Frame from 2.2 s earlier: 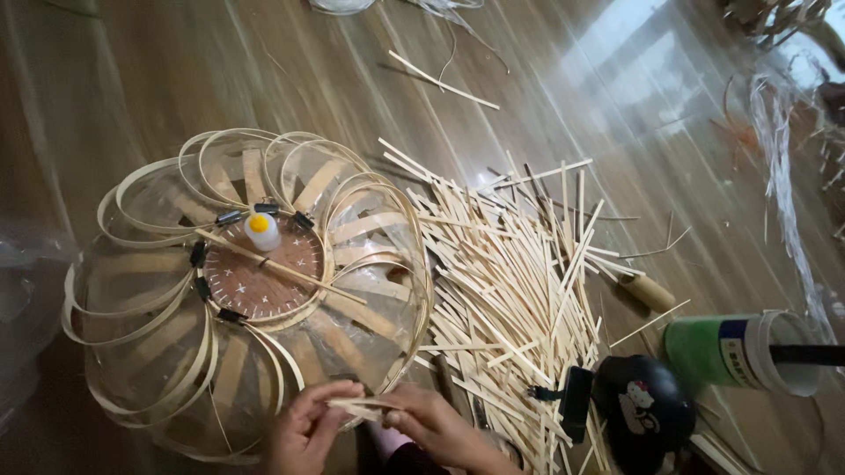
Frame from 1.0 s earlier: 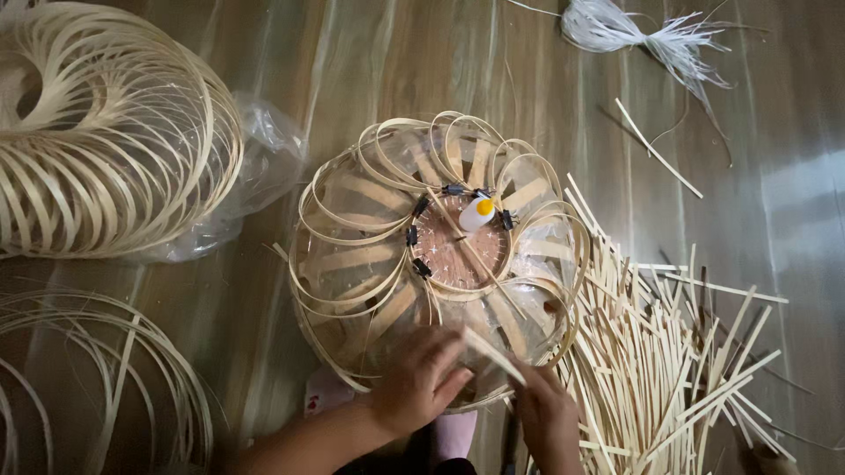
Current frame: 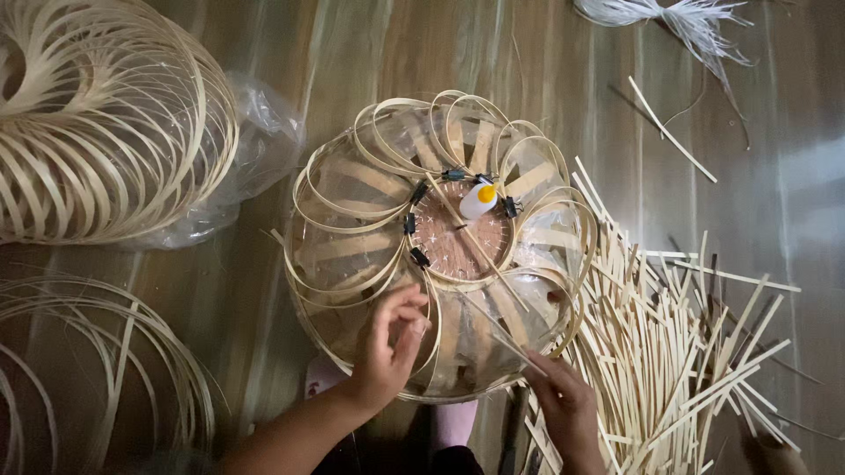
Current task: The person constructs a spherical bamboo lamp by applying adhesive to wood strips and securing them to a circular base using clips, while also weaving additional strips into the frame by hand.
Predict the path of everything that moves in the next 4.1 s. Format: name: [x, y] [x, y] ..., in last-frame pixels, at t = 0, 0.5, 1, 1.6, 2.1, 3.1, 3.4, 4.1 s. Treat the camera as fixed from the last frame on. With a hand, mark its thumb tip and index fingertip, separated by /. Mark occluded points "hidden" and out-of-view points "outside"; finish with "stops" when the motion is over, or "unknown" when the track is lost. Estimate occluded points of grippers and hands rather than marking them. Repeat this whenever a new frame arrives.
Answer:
thin bamboo strip: [526, 356] [524, 344] [521, 341] [534, 330] [544, 321] [535, 329] stops
thin bamboo strip: [526, 362] [518, 347] [513, 346] [505, 358] [512, 351] stops
left hand: [423, 326]/[423, 304] [477, 363]/[480, 311] [478, 350]/[481, 298] stops
right hand: [522, 374]/[521, 353] [526, 357]/[528, 334] [520, 354]/[523, 332] [514, 369]/[515, 347] [562, 356]/[563, 335] [546, 346]/[549, 328] [547, 345]/[552, 328] [548, 336]/[548, 323]

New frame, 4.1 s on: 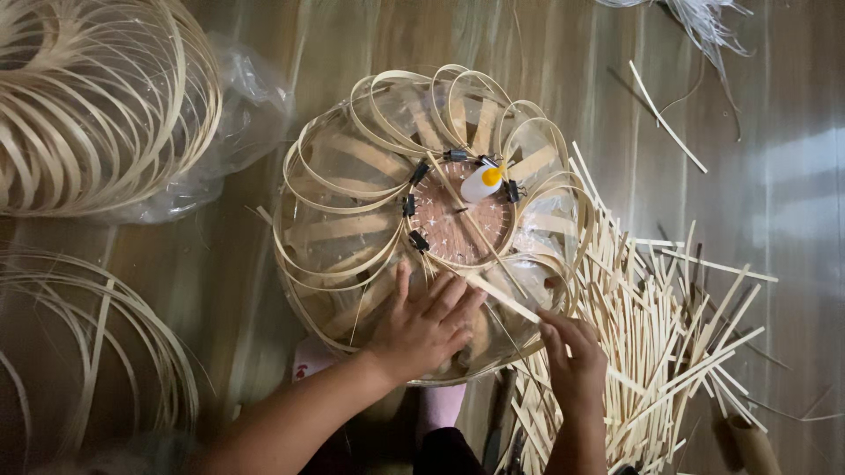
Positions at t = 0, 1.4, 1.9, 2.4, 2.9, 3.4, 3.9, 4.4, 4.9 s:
thin bamboo strip: [508, 339] [497, 339] [496, 337] [497, 329] [497, 329] [497, 329] [501, 356] [496, 359] [503, 352]
right hand: [544, 326]/[544, 312] [498, 345]/[501, 327] [496, 343]/[500, 326] [505, 337]/[504, 324] [501, 332]/[503, 316] [521, 310]/[521, 300] [510, 376]/[507, 370] [505, 371]/[505, 359] [532, 321]/[532, 311]

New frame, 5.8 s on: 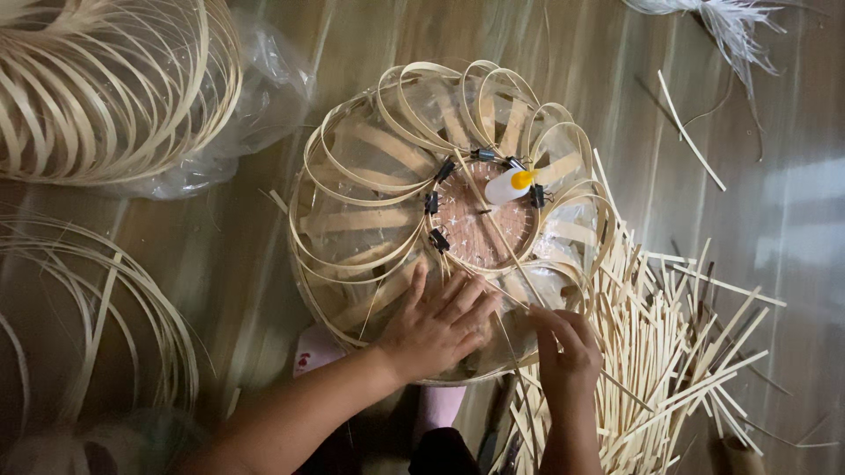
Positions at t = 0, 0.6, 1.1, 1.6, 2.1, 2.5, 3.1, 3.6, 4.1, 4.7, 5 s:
white glue bottle with yellow cap: [508, 186] [508, 186] [508, 186] [508, 186] [508, 186] [508, 186] [508, 186] [527, 190] [525, 341] [519, 323] [519, 321]
thin bamboo strip: [558, 336] [560, 336] [560, 335] [562, 336] [560, 336] [560, 335] [562, 331] [572, 339] [583, 347] stops
right hand: [540, 320]/[537, 307] [542, 319]/[540, 306] [539, 317]/[537, 304] [542, 319]/[540, 304] [539, 317]/[537, 302] [539, 317]/[538, 303] [543, 305]/[549, 308] [521, 200]/[545, 193] [512, 348]/[535, 317] [506, 327]/[531, 301] [508, 321]/[530, 298]

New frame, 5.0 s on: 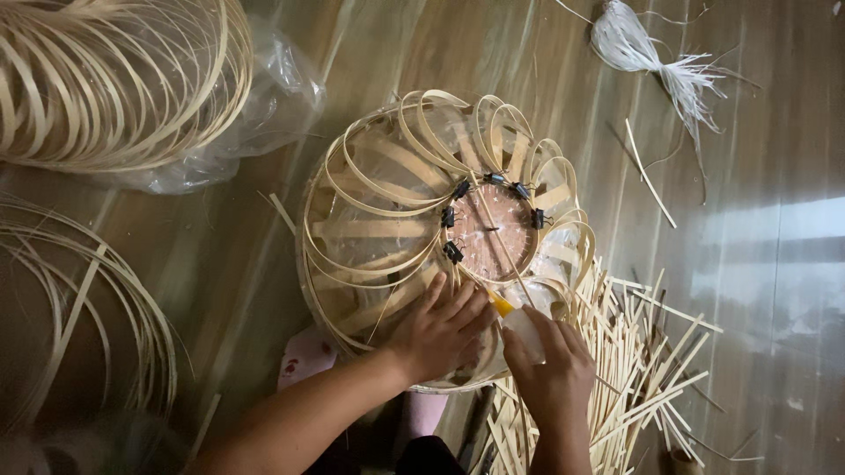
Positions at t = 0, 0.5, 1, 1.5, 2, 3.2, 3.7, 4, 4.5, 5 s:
round bamboo lamp frame on mold: [446, 240] [446, 240] [446, 240] [446, 240] [446, 240] [446, 240] [446, 240] [446, 240] [446, 240] [457, 226]
white glue bottle with yellow cap: [522, 327] [513, 323] [517, 323] [520, 236] [482, 211] stops
black binder clip: [537, 218] [537, 218] [537, 218] hidden hidden [479, 266] stops
left hand: [482, 349]/[491, 305] [479, 348]/[490, 307] [478, 347]/[493, 307] [481, 347]/[497, 305] [486, 342]/[499, 303] [479, 349]/[489, 309] [481, 350]/[496, 306] [485, 340]/[498, 304] [462, 344]/[485, 309] [335, 386]/[358, 364]
right hand: [509, 328]/[530, 307] [496, 326]/[520, 305] [505, 329]/[524, 306] [499, 248]/[531, 224] [505, 233]/[543, 202] [487, 275]/[486, 271] [496, 308]/[507, 284] [495, 427]/[513, 387] outside/[488, 460] [413, 390]/[402, 365]

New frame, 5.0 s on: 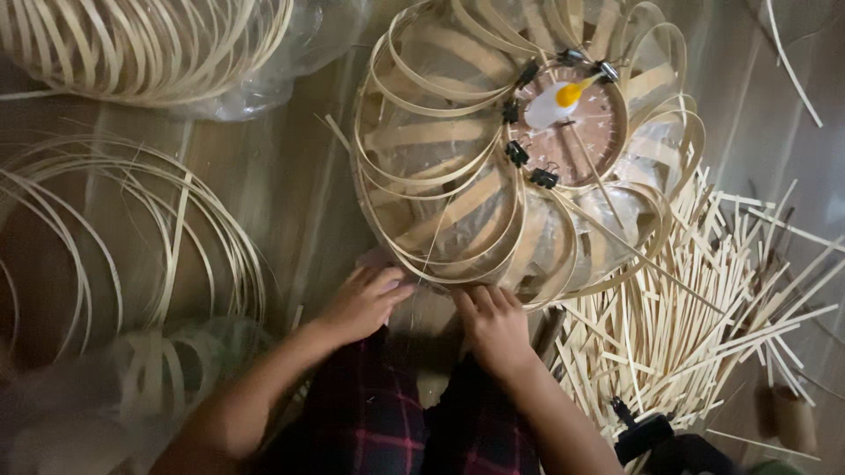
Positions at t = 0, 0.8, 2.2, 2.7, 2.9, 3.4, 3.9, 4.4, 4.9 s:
round bamboo lamp frame on mold: [526, 142] [523, 142] [522, 139] [516, 143] [518, 142] [522, 145] [517, 143] [534, 154] [527, 172]
left hand: [390, 307]/[413, 287] [389, 294]/[425, 278] [397, 297]/[432, 288] [403, 299]/[439, 288] [401, 300]/[437, 289] [399, 298]/[439, 290] [399, 301]/[450, 295] [409, 315]/[441, 302] [392, 309]/[432, 295]
right hand: [467, 314]/[457, 288] [461, 310]/[454, 288] [607, 268]/[639, 264] [508, 332]/[513, 329] [487, 315]/[497, 318] [484, 313]/[494, 313] [503, 316]/[504, 309] [594, 327]/[594, 317] [602, 272]/[639, 257]

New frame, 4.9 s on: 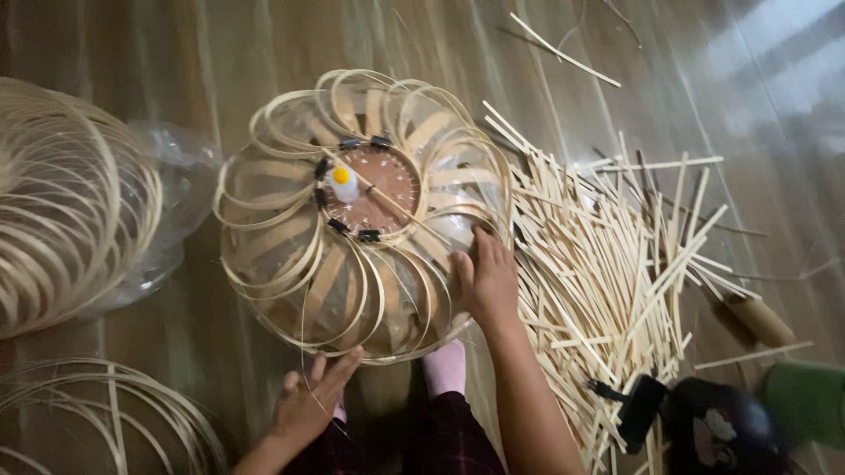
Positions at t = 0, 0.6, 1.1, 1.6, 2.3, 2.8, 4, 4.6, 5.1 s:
round bamboo lamp frame on mold: [366, 215] [371, 204] [348, 207] [359, 228] [371, 218] [349, 208] [331, 202] stops
pair of thin bamboo strips: hidden hidden hidden [565, 298] [624, 256] [464, 261] [430, 250] [441, 251] [469, 238]
left hand: [331, 383]/[354, 351] [249, 322]/[239, 285] [317, 361]/[321, 342] [293, 356]/[299, 345] [277, 315]/[261, 293] [404, 295]/[390, 254] [394, 276]/[386, 239] [392, 272]/[387, 236] [390, 270]/[385, 236]
right hand: [457, 255]/[479, 228] [430, 388]/[424, 350] [554, 291]/[569, 280] [561, 308]/[565, 297] [616, 278]/[616, 263] [475, 275]/[469, 265] [436, 249]/[419, 236] [445, 257]/[431, 233] [480, 241]/[470, 226]

